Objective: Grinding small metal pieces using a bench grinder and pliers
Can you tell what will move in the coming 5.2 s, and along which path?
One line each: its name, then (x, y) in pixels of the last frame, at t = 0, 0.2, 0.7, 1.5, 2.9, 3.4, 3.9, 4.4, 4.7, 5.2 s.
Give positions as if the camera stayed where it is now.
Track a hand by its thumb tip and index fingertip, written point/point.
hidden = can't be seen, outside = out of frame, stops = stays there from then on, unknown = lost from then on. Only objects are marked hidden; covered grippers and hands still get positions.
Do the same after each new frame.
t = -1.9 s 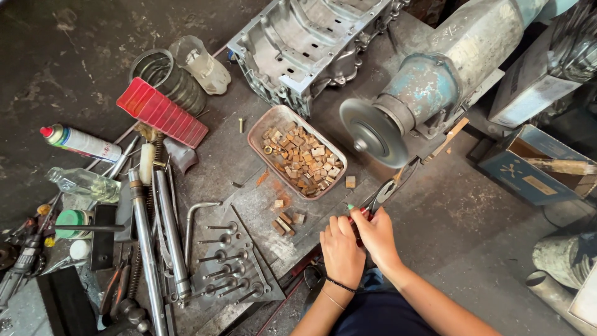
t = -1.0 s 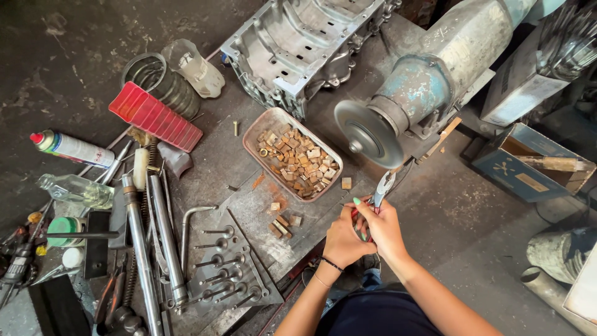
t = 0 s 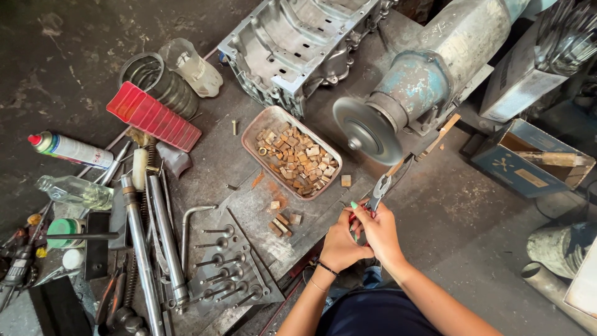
red-handled pliers: (372, 204) (370, 206) (366, 212) (379, 213) (372, 193) (368, 192) (370, 200) (368, 227) (378, 210) (377, 205)
small rusty flat metal piece: (394, 170) (391, 172) (386, 175) (419, 187) (406, 163) (403, 161) (408, 178) (388, 195) (399, 176) (392, 173)
left hand: (374, 251)/(359, 220) (374, 252)/(358, 223) (367, 257)/(358, 218) (353, 230)/(350, 218) (365, 223)/(350, 197) (362, 223)/(349, 201) (368, 240)/(355, 215) (363, 260)/(352, 234) (375, 245)/(368, 220) (377, 241)/(372, 220)
right hand: (354, 206)/(352, 207) (353, 208)/(350, 209) (350, 214)/(350, 220) (360, 212)/(356, 215) (364, 187)/(360, 191) (361, 187)/(356, 190) (362, 203)/(356, 207) (357, 226)/(351, 234) (372, 209)/(367, 221) (372, 207)/(369, 221)

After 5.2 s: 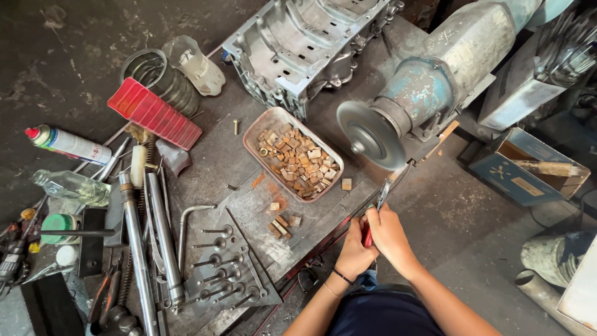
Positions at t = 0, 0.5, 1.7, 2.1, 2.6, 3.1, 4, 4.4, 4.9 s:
red-handled pliers: (378, 207) (377, 208) (380, 204) (373, 210) (341, 244) (307, 272) (308, 278) (313, 271) (329, 236)
small rusty flat metal piece: (394, 175) (392, 178) (394, 174) (388, 178) (341, 202) (278, 234) (275, 239) (274, 241) (264, 250)
left hand: (377, 243)/(372, 222) (379, 245)/(372, 225) (380, 238)/(373, 221) (376, 244)/(368, 226) (361, 288)/(336, 247) (300, 287)/(307, 304) (289, 238)/(279, 247) (281, 242)/(274, 250) (263, 258)/(259, 251)
right hand: (373, 209)/(369, 223) (371, 211)/(364, 227) (374, 204)/(369, 214) (367, 212)/(361, 228) (336, 247)/(336, 260) (300, 275)/(306, 287) (305, 289)/(307, 298) (305, 280)/(312, 276) (338, 249)/(323, 223)

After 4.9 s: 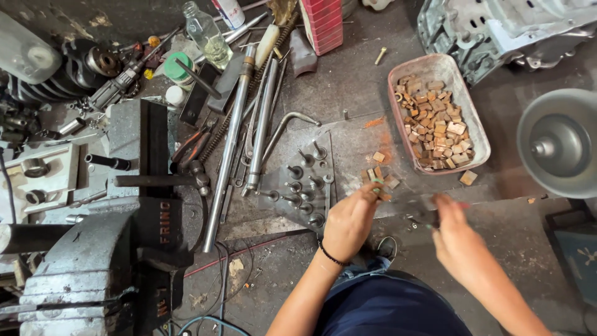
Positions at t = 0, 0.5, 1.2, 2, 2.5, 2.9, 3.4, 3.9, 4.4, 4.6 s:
red-handled pliers: (432, 217) (433, 218) (432, 228) (573, 244) (585, 202) (586, 200) (583, 200) (586, 201) (596, 220) (585, 203)
small rusty flat metal piece: (382, 194) (396, 193) (416, 205) (536, 232) (547, 209) (549, 207) (549, 207) (553, 207) (555, 221) (550, 211)
left hand: (375, 200)/(377, 192) (395, 209)/(391, 192) (411, 221)/(411, 205) (517, 314)/(514, 285) (495, 296)/(488, 288) (492, 295)/(486, 290) (492, 294)/(485, 291) (489, 294)/(483, 290) stops
right hand: (434, 233)/(433, 201) (432, 230)/(433, 213) (433, 240)/(439, 239) (581, 252)/(588, 238) (591, 212)/(594, 200) (595, 205)/outside outside outside outside outside

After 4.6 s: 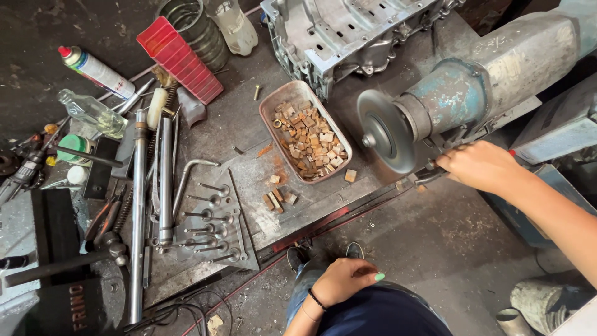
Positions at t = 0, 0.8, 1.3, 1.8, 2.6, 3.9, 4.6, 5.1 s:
red-handled pliers: (438, 172) (359, 228) (292, 228) (299, 205) (303, 214) (385, 218) (375, 194) (373, 194)
small rusty flat metal piece: (419, 186) (334, 204) (271, 218) (266, 209) (272, 212) (410, 191) (402, 172) (402, 171)
left hand: (378, 278)/(378, 274) (341, 272)/(318, 232) (260, 235)/(259, 232) (240, 220)/(239, 216) (243, 220)/(243, 218) (356, 276)/(345, 219) (359, 234)/(341, 189) (349, 239)/(339, 190)
right hand: (451, 173)/(447, 163) (360, 222)/(357, 223) (282, 229)/(288, 229) (310, 216)/(305, 201) (314, 224)/(311, 209) (372, 205)/(372, 226) (364, 178)/(366, 198) (363, 178)/(361, 198)

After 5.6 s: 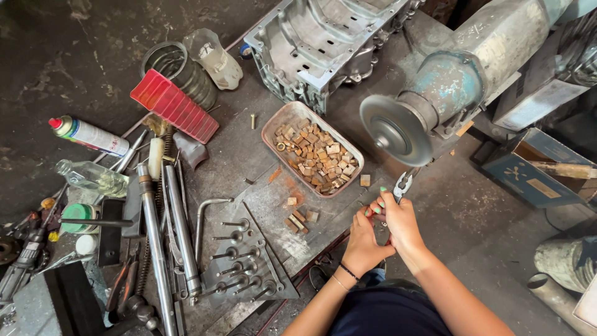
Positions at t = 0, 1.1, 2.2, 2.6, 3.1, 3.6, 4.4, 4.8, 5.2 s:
red-handled pliers: (396, 198) (356, 251) (347, 247) (351, 243) (355, 247) (352, 247) (395, 219) (404, 219) (400, 206)
small rusty flat metal piece: (415, 170) (347, 224) (326, 231) (323, 223) (334, 224) (332, 224) (404, 192) (420, 187) (425, 173)
left hand: (395, 248)/(364, 211) (330, 233)/(343, 229) (324, 242)/(325, 234) (321, 230)/(327, 225) (334, 236)/(338, 230) (335, 235)/(336, 227) (397, 257)/(385, 239) (400, 255)/(399, 257) (388, 245)/(398, 245)
right hand: (380, 188)/(380, 206) (339, 258)/(353, 276) (337, 257)/(346, 252) (341, 252)/(346, 258) (349, 255)/(350, 262) (341, 254)/(350, 269) (383, 211)/(384, 234) (382, 219)/(382, 215) (377, 210)/(380, 213)

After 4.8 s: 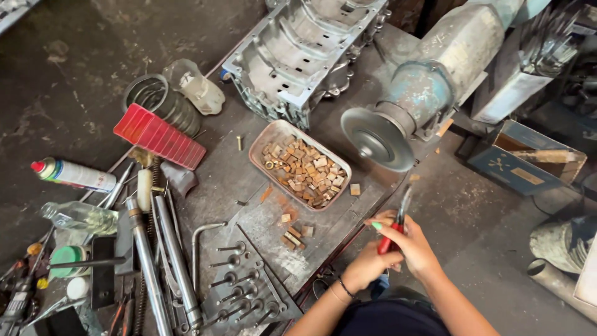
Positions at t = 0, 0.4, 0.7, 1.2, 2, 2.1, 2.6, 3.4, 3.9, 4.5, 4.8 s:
red-handled pliers: (398, 222) (393, 210) (391, 206) (383, 209) (388, 229) (392, 217) (401, 212) (431, 201) (421, 203) (418, 202) (437, 193)
small rusty flat metal piece: (409, 189) (412, 175) (409, 172) (398, 176) (405, 199) (407, 185) (410, 179) (421, 171) (416, 170) (412, 173) (417, 171)
left hand: (399, 259)/(398, 260) (386, 250)/(396, 249) (382, 246)/(393, 248) (377, 249)/(388, 249) (373, 261)/(367, 237) (380, 248)/(372, 229) (394, 248)/(382, 224) (416, 283)/(393, 261) (400, 281)/(378, 267) (390, 279)/(373, 267) (387, 276)/(369, 266)
right hand: (376, 225)/(377, 221) (371, 217)/(374, 219) (365, 210)/(369, 217) (358, 213)/(362, 220) (368, 233)/(368, 232) (376, 219)/(379, 221) (390, 215)/(376, 220) (421, 204)/(417, 222) (411, 204)/(409, 218) (410, 206)/(408, 217) (431, 201)/(434, 212)

